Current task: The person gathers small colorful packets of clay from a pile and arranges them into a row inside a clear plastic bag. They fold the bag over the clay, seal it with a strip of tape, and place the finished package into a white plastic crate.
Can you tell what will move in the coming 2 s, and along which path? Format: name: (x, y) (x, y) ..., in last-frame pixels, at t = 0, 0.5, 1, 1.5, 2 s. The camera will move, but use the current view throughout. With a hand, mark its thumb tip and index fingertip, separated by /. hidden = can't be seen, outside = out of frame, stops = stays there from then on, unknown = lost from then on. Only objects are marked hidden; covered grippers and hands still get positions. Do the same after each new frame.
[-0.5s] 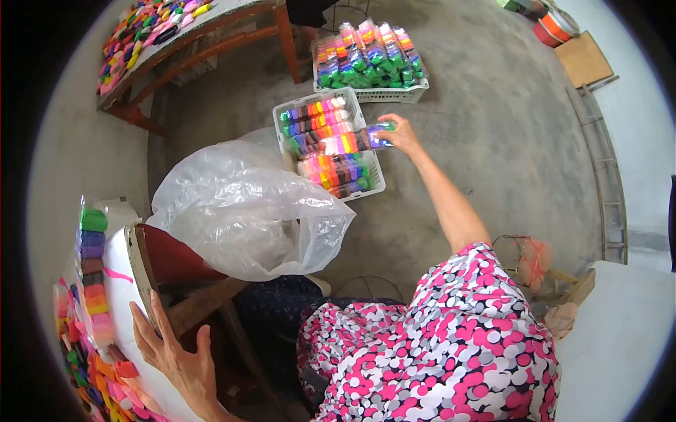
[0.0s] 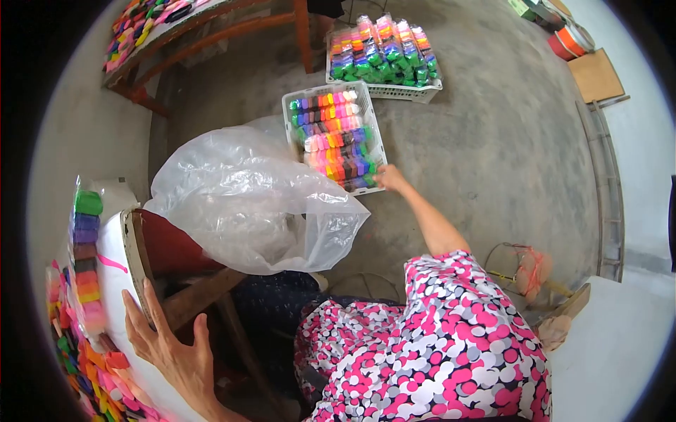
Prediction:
clear bag of colorful clay packets: (342, 168) (315, 187) hidden hidden hidden
left hand: (190, 318)/(144, 283) (185, 317)/(141, 288) outside outside outside
right hand: (371, 178)/(378, 169) (378, 218)/(379, 211) (236, 245)/(217, 221) outside unknown

